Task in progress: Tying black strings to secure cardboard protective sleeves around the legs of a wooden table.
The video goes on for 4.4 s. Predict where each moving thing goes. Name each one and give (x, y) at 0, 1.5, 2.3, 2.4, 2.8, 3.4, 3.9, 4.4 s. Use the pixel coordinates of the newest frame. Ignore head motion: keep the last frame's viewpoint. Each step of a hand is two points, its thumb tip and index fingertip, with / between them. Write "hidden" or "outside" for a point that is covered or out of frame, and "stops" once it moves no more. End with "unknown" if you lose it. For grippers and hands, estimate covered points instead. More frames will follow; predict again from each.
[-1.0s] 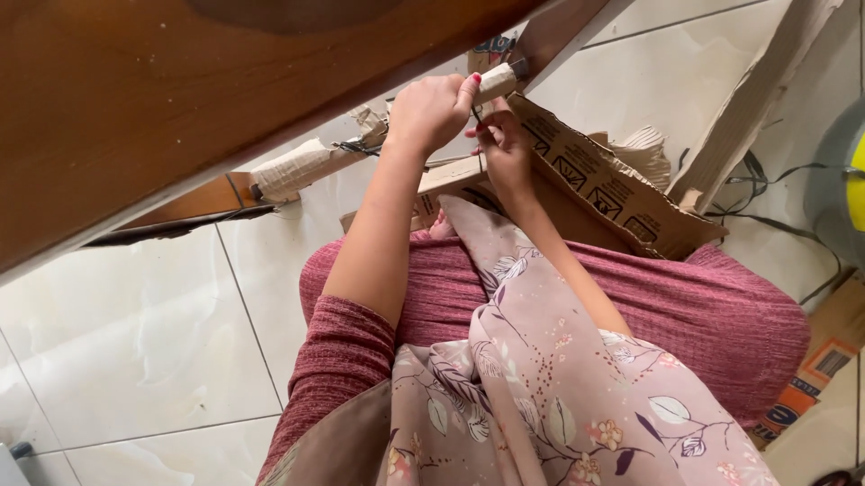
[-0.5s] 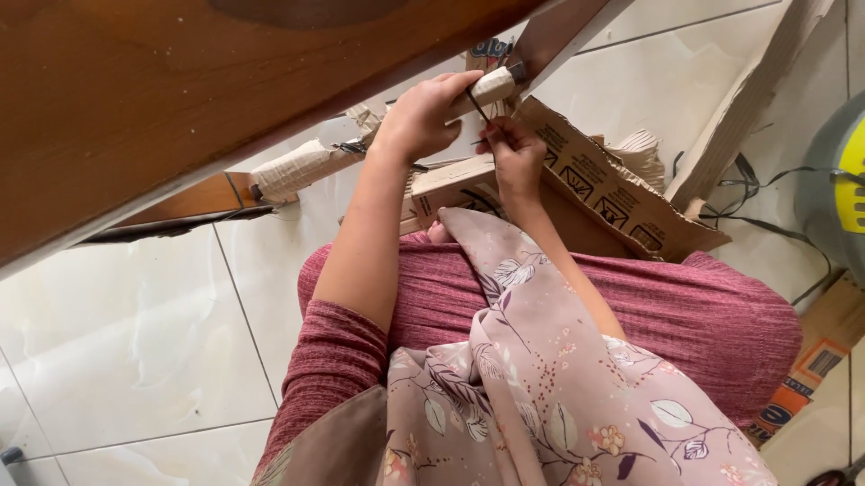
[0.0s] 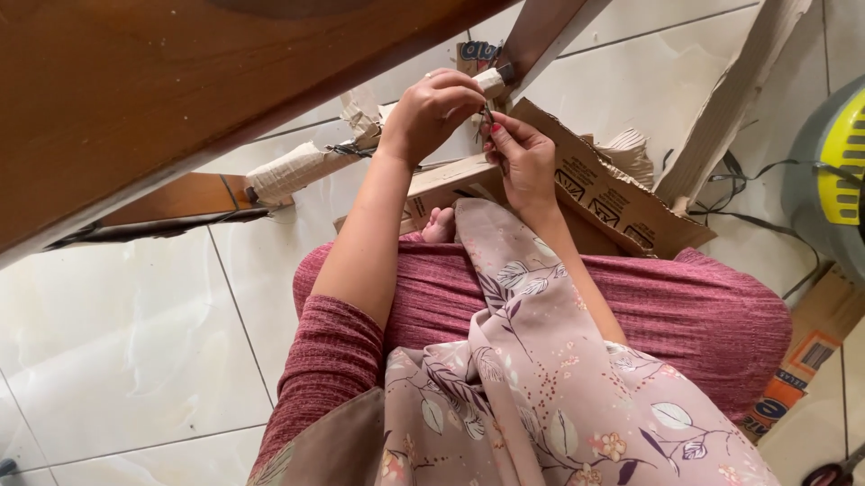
black string: (487, 116) (483, 110) (476, 110) (479, 105) (472, 100) (464, 90) (468, 105) (479, 109)
left hand: (481, 103)/(481, 104) (479, 99)/(479, 101) (452, 93)/(463, 92) (452, 90)/(458, 85) (447, 84)/(464, 83) (455, 81)/(448, 84) (455, 97)/(465, 96) (480, 104)/(475, 104)
right hand: (493, 128)/(490, 115) (468, 106)/(479, 107) (473, 109)/(484, 114) (482, 108)/(492, 116) (484, 97)/(488, 112) (462, 100)/(469, 111) (463, 103)/(470, 111) (487, 89)/(486, 102)

